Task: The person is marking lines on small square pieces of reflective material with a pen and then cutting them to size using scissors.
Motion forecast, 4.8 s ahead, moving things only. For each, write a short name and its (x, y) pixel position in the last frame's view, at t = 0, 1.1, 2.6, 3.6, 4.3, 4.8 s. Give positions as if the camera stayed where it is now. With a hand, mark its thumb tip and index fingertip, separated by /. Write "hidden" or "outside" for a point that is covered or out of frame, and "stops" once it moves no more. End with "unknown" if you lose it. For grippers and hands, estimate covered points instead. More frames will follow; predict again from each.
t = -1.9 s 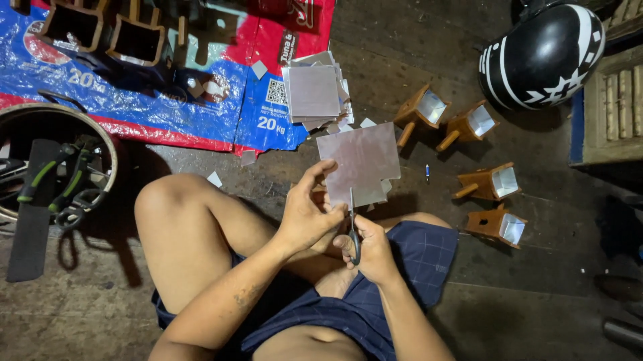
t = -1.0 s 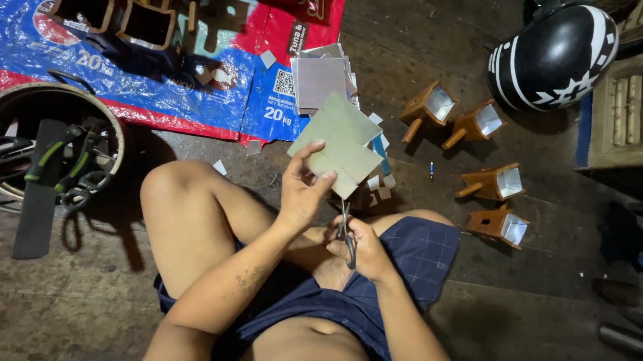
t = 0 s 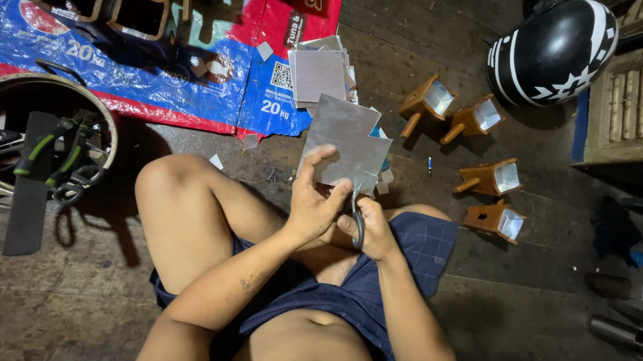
silver reflective sheet with notched corners: (345, 143) (347, 144) (347, 142) (368, 152) (355, 148) (366, 152)
black-handled scissors: (358, 213) (358, 214) (376, 218) (409, 199) (374, 214) (359, 216)
left hand: (348, 184)/(330, 149) (348, 184)/(333, 150) (349, 187)/(324, 152) (353, 195)/(315, 144) (340, 179)/(334, 146) (349, 190)/(347, 150)
right hand: (334, 217)/(341, 218) (335, 216)/(344, 219) (337, 235)/(351, 208) (370, 186)/(400, 182) (357, 218)/(356, 198) (337, 221)/(340, 211)

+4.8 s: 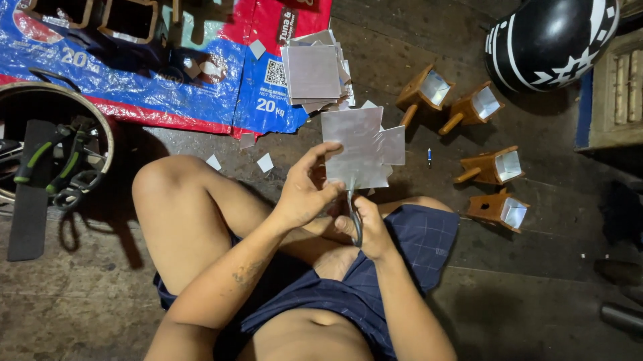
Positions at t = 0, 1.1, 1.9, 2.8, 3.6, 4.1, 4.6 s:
silver reflective sheet with notched corners: (359, 148) (358, 147) (360, 148) (359, 145) (361, 146) (363, 149) (328, 137)
black-handled scissors: (355, 213) (357, 215) (358, 214) (357, 214) (358, 212) (357, 215) (347, 227)
left hand: (343, 187)/(339, 147) (344, 188)/(340, 147) (345, 191)/(343, 148) (352, 190)/(345, 144) (351, 193)/(343, 148) (350, 194)/(344, 149) (326, 165)/(320, 143)
right hand: (333, 219)/(336, 209) (336, 220)/(334, 209) (336, 220)/(334, 211) (327, 224)/(338, 218) (329, 224)/(340, 223) (328, 224)/(340, 227) (323, 245)/(329, 220)

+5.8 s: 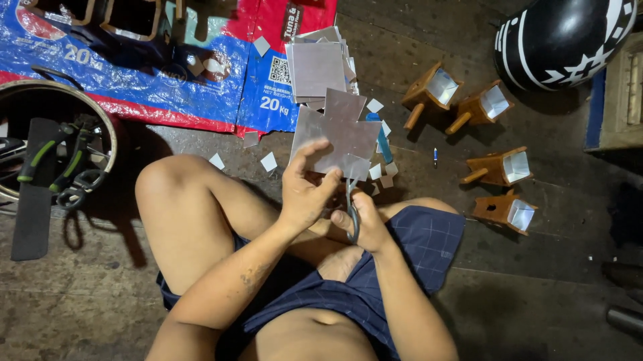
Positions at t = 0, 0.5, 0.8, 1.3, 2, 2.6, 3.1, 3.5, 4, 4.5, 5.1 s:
silver reflective sheet with notched corners: (337, 136) (337, 137) (341, 138) (350, 138) (348, 137) (350, 139) (349, 140) (349, 140) (355, 146) (361, 149) (369, 163)
black-handled scissors: (352, 207) (352, 202) (352, 204) (356, 203) (356, 201) (357, 202) (358, 201) (358, 204) (401, 203) (380, 199) (412, 190)
small silver square offcut: hidden hidden hidden hidden hidden hidden hidden hidden (373, 176) (370, 188) (391, 199)
left hand: (338, 171)/(325, 141) (342, 177)/(327, 145) (345, 178)/(330, 146) (348, 180)/(337, 151) (348, 178)/(335, 148) (350, 179)/(336, 148) (349, 179)/(334, 148) (348, 181)/(333, 149) (347, 183)/(336, 152) (348, 188)/(339, 155) (357, 195)/(344, 150)
right hand: (327, 216)/(326, 202) (333, 212)/(330, 203) (331, 215)/(331, 202) (338, 206)/(334, 208) (334, 210)/(335, 207) (329, 214)/(333, 207) (326, 211)/(333, 210) (328, 207)/(337, 208) (367, 184)/(405, 178) (371, 183)/(377, 189) (389, 195)/(401, 179)

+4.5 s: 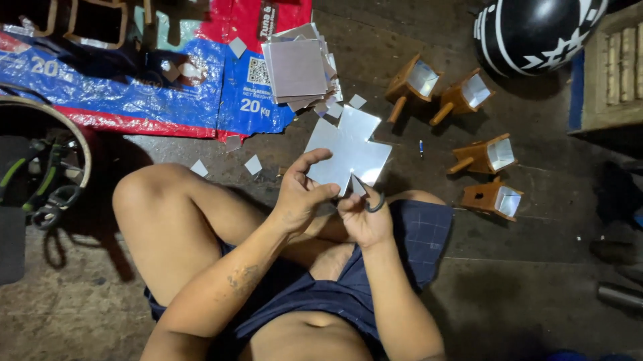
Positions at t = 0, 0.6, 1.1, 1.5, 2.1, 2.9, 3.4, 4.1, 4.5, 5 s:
silver reflective sheet with notched corners: (348, 148) (357, 161) (351, 151) (351, 155) (360, 157) (357, 147) (358, 147) (358, 145) stops
black-handled scissors: (370, 197) (401, 187) (424, 223) (411, 200) (421, 172) (349, 219) (346, 208) (349, 208) stops
small silver square offcut: (359, 187) (381, 196) (399, 203) (389, 166) stops
left hand: (337, 188)/(326, 155) (346, 194)/(331, 150) (342, 187)/(316, 126) (334, 174)/(314, 133) (335, 188)/(327, 150) (334, 185)/(321, 147) (337, 185)/(323, 147) (337, 184)/(322, 146) (338, 184)/(325, 145) (338, 183)/(327, 144)
right hand: (360, 181)/(366, 187) (379, 192)/(390, 176) (396, 203)/(427, 198) (382, 196)/(408, 182) (389, 166)/(421, 157) (326, 230)/(330, 218) (324, 215)/(328, 202) (334, 215)/(333, 205) (338, 216)/(335, 207) (334, 212)/(336, 206)

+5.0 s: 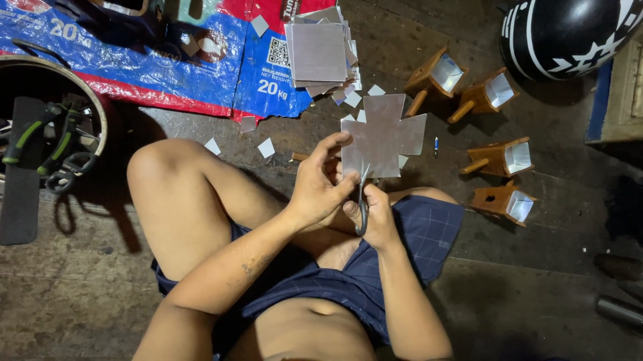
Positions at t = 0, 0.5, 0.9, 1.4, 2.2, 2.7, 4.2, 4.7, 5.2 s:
silver reflective sheet with notched corners: (381, 137) (380, 134) (381, 131) (378, 136) (350, 130) (350, 132) (353, 136) stops
black-handled scissors: (362, 200) (362, 197) (365, 196) (362, 202) (351, 214) (355, 204) stops
left hand: (352, 176)/(344, 134) (352, 176)/(344, 136) (354, 175)/(344, 134) (355, 179)/(343, 140) (342, 158)/(340, 139) (346, 166)/(340, 142) (353, 173)/(348, 145) stops
right hand: (343, 205)/(345, 199) (334, 203)/(342, 199) (338, 204)/(349, 204) (336, 208)/(348, 210) (330, 230)/(338, 213) (334, 209)/(335, 198) (332, 211)/(336, 211) (338, 207)/(340, 209) (336, 207)/(345, 214)

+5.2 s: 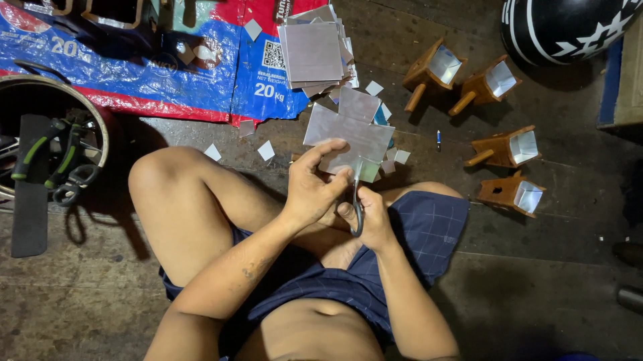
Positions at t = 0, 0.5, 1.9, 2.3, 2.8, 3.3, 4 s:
silver reflective sheet with notched corners: (350, 131) (351, 131) (352, 135) (356, 140) (351, 142) (317, 119) (278, 94)
black-handled scissors: (357, 201) (357, 200) (363, 199) (407, 173) (394, 181) (425, 157) (402, 143)
left hand: (351, 174)/(345, 145) (352, 174)/(347, 145) (348, 175)/(333, 141) (341, 174)/(309, 121) (338, 169)/(309, 121) (312, 148)/(270, 108) (279, 124)/(251, 108)
right hand: (334, 207)/(345, 213) (334, 202)/(343, 206) (339, 207)/(349, 197) (371, 167)/(406, 151) (357, 170)/(390, 157) (422, 156)/(410, 137) (389, 146)/(415, 137)

